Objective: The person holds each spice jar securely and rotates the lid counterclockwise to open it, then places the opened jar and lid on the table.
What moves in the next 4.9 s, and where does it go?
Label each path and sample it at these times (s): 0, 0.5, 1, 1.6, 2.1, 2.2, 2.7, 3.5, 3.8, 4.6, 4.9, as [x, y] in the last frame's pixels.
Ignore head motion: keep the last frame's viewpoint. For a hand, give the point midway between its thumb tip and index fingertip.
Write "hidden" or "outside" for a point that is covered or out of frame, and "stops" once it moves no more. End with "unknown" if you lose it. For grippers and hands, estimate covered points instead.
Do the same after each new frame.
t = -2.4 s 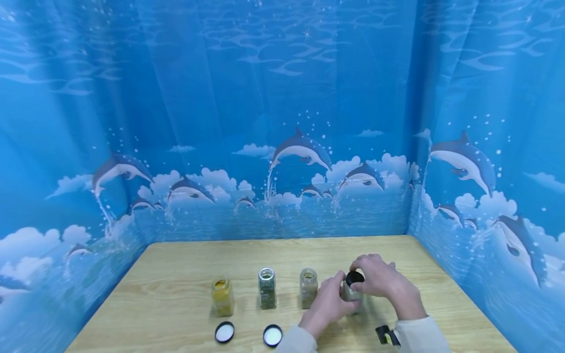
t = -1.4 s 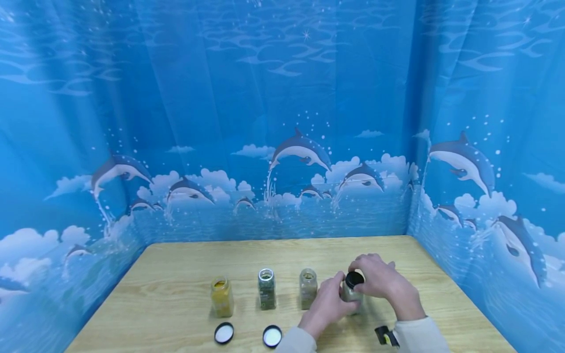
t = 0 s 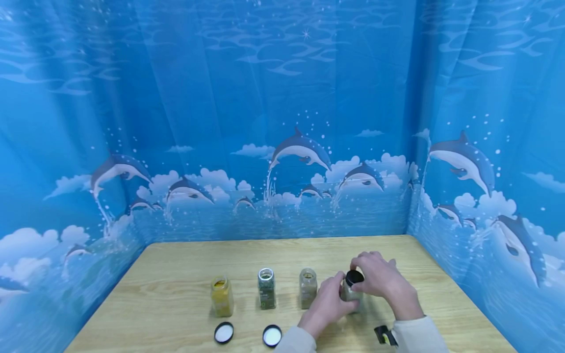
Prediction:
black round jar lid with white liner: [355, 278] [355, 279] [355, 278] [354, 278] [354, 278] [354, 278] [355, 275] [372, 267] [377, 274] [373, 288] [372, 290]
right hand: [352, 282] [353, 282] [351, 280] [351, 281] [352, 281] [353, 282] [352, 280] [363, 272] [372, 277] [370, 289] [368, 291]

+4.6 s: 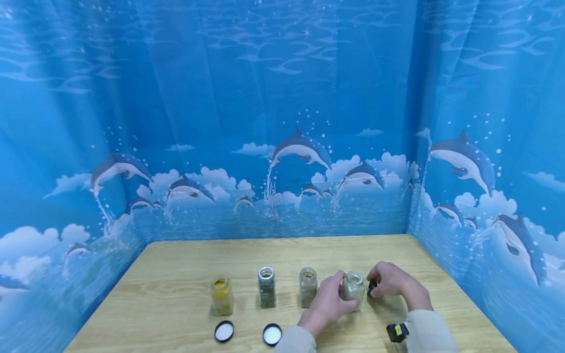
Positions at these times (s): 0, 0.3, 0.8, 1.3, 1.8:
black round jar lid with white liner: [373, 287] [372, 289] [374, 292] [373, 292] [369, 300]

